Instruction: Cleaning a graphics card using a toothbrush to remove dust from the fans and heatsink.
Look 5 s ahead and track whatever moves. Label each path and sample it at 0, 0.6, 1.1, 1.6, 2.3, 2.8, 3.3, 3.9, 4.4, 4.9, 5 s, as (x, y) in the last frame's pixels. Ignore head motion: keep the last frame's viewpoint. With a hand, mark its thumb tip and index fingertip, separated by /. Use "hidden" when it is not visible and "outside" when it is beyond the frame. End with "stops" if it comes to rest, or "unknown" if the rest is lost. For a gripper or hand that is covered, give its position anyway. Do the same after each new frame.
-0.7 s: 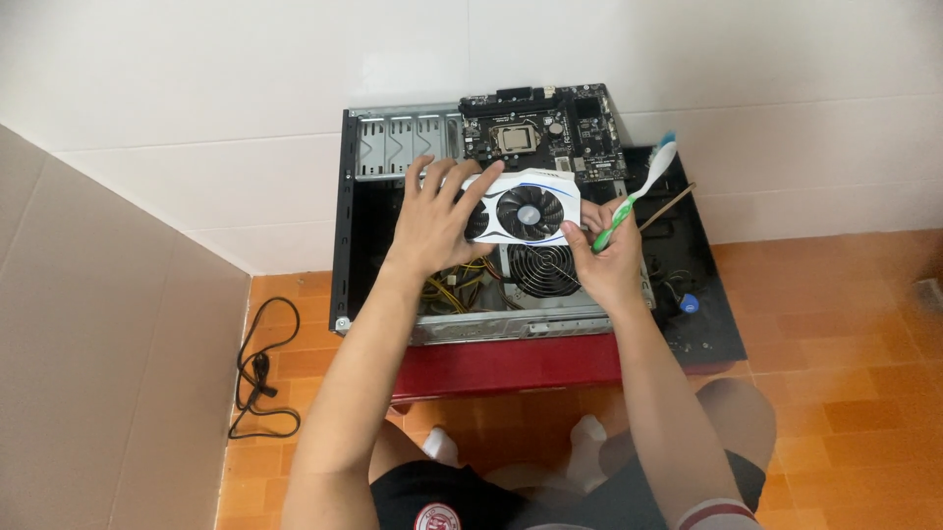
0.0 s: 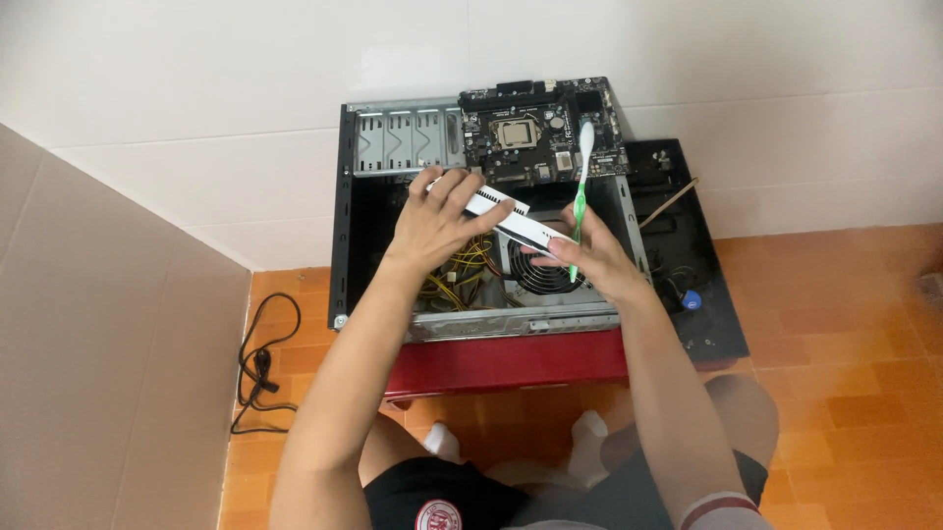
white graphics card cooler: (501, 215) (505, 229) (486, 205) (474, 190) (469, 188) (469, 188) (468, 186) (463, 183) stops
green and white toothbrush: (581, 196) (589, 211) (596, 212) (547, 208) (644, 451) (710, 340) (766, 246) (534, 200) (542, 204) (553, 204) (539, 224)
left hand: (488, 198)/(508, 200) (487, 247)/(517, 182) (474, 239)/(491, 158) (466, 203)/(492, 152) (444, 189)/(483, 147) (453, 198)/(487, 149) (440, 191)/(486, 146) (439, 191)/(479, 142) (457, 202)/(468, 137) (465, 205)/(460, 137) (466, 207)/(460, 138)
right hand: (551, 243)/(566, 228) (521, 284)/(574, 237) (531, 257)/(570, 198) (552, 221)/(559, 254) (859, 508)/(827, 500) outside (726, 258)/(670, 263) (535, 217)/(541, 244) (544, 219)/(550, 253) (553, 224)/(557, 258) (542, 233)/(550, 263)

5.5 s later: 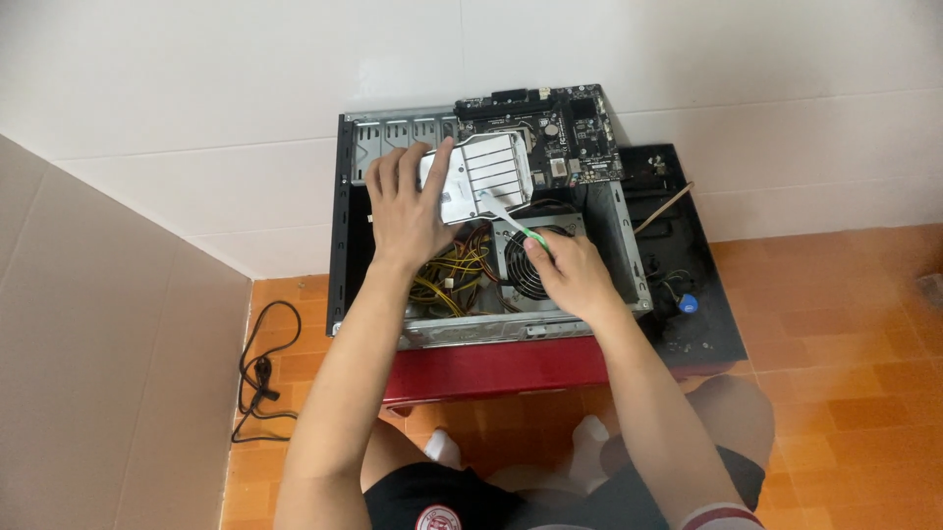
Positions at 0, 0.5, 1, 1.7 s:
green and white toothbrush: (520, 227) (546, 210) (542, 211) (538, 218)
right hand: (532, 238)/(543, 268) (549, 224)/(551, 256) stops

